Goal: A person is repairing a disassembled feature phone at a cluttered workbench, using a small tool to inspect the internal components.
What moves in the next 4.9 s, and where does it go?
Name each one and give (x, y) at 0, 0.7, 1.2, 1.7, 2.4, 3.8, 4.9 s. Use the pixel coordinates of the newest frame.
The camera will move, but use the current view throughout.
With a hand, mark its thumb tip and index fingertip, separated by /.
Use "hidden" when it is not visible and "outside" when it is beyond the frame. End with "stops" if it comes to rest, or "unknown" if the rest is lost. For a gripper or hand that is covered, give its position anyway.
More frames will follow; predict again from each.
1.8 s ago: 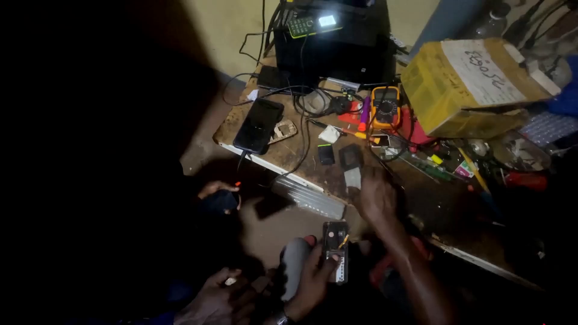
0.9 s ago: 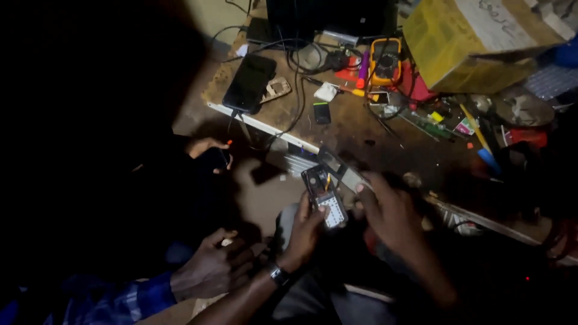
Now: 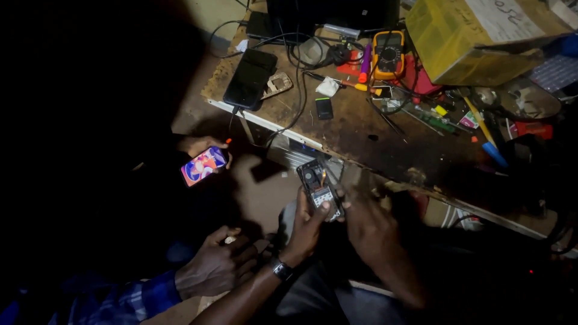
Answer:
black feature phone body: (320, 190) (319, 191) (342, 216) (342, 216) (342, 215) (326, 186) (328, 189)
phone front cover with keypad: (332, 182) (322, 191) (348, 217) (348, 216) (346, 216) (330, 186) (329, 189)
clear screen film with blue tab: hidden hidden hidden hidden (375, 142) (356, 120) (356, 120)
left hand: (329, 202)/(319, 181) (325, 203)/(317, 182) (345, 226)/(347, 199) (348, 226)/(347, 199) (350, 227)/(352, 207) (314, 190)/(323, 172) (318, 193)/(326, 173)
right hand: (343, 205)/(343, 189) (329, 225)/(329, 203) (347, 199)/(352, 181) (374, 186)/(372, 184) (378, 141)/(386, 129) (325, 213)/(340, 180) (321, 212)/(334, 182)

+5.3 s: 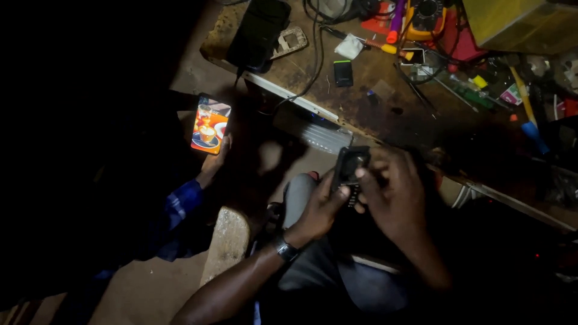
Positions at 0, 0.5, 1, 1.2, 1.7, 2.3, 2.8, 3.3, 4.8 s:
black feature phone body: (350, 176) (359, 189) (346, 194) (325, 177) (319, 176) (316, 187) (324, 192) (338, 187) (326, 174)
phone front cover with keypad: (351, 176) (360, 189) (346, 194) (325, 177) (319, 176) (316, 187) (324, 192) (338, 187) hidden
left hand: (354, 186)/(357, 161) (362, 206)/(373, 185) (366, 204)/(365, 182) (335, 175)/(335, 166) (326, 173)/(332, 166) (317, 171)/(321, 164) (321, 165)/(331, 157) (317, 175)/(325, 141) (313, 160)/(340, 147)
right hand: (361, 171)/(373, 151) (372, 166)/(363, 159) (361, 170)/(356, 158) (354, 172)/(354, 160) (326, 194)/(338, 186) (324, 201)/(333, 192) (331, 192)/(332, 190) (348, 178)/(337, 181) (345, 180)/(330, 187)

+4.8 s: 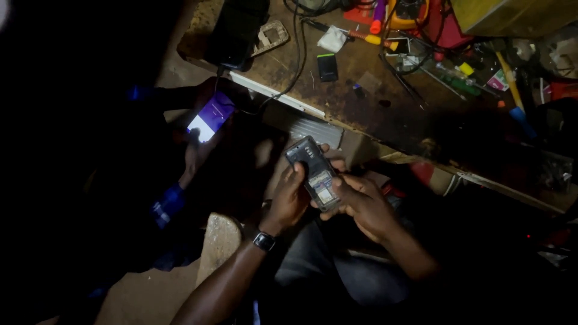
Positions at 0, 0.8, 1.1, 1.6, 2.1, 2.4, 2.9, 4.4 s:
thin black screwdriver: (405, 84) (405, 84) (405, 84) (405, 84) (405, 84) (405, 84) (405, 84) (402, 164)
left hand: (299, 161)/(327, 145) (286, 158)/(329, 148) (281, 158)/(328, 148) (286, 160)/(330, 153) (289, 162)/(332, 153) (293, 169)/(335, 155) (287, 159)/(319, 147) (282, 163)/(330, 154)
right hand: (334, 179)/(319, 186) (321, 189)/(315, 180) (325, 183)/(315, 182) (320, 195)/(320, 199) (322, 203)/(317, 193) (320, 196)/(323, 195) (320, 191)/(318, 181) (402, 150)/(404, 141)

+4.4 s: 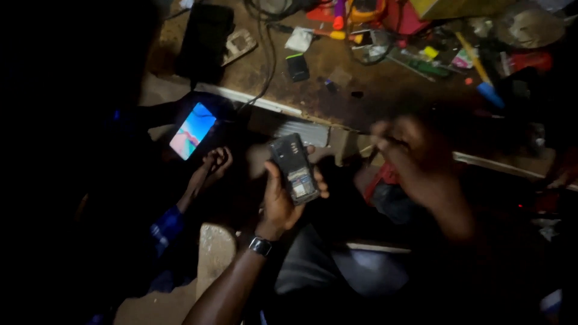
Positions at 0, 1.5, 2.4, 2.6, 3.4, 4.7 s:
thin black screwdriver: (379, 149) (349, 171) stops
right hand: (377, 135)/(380, 127) (332, 180)/(335, 171) (334, 177)/(339, 168) (334, 178)/(339, 169) (335, 180)/(339, 169) (331, 183)/(340, 169)

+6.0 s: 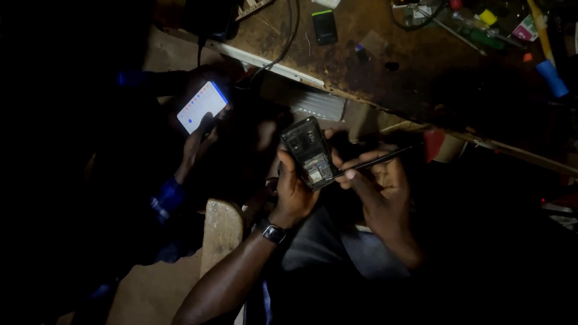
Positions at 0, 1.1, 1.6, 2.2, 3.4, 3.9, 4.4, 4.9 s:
left hand: (279, 152)/(329, 130) (284, 155)/(332, 132) (285, 156)/(333, 131) (285, 162)/(332, 133) (288, 171)/(332, 135) (282, 164)/(329, 132) stops

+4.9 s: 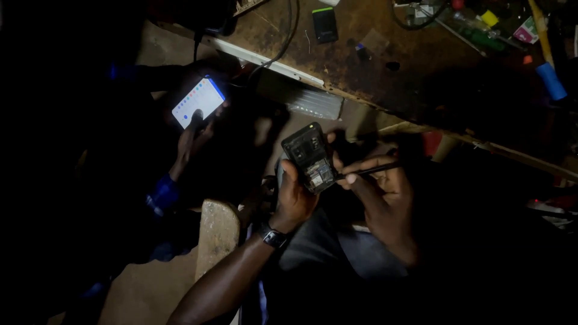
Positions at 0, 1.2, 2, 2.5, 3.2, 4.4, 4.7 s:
thin black screwdriver: (377, 169) (380, 168) (393, 163) (380, 172) (380, 173) (422, 156) (404, 163)
left hand: (281, 161)/(332, 135) (277, 159)/(324, 132) (279, 165)/(324, 131) (276, 160)/(325, 130) (277, 162)/(326, 131) (286, 163)/(330, 134) (277, 147)/(333, 131)
right hand: (349, 175)/(361, 166) (355, 169)/(367, 162) (375, 161)/(388, 157) (350, 176)/(365, 170) (350, 175)/(362, 171) (407, 155)/(411, 151) (388, 163)/(400, 159)

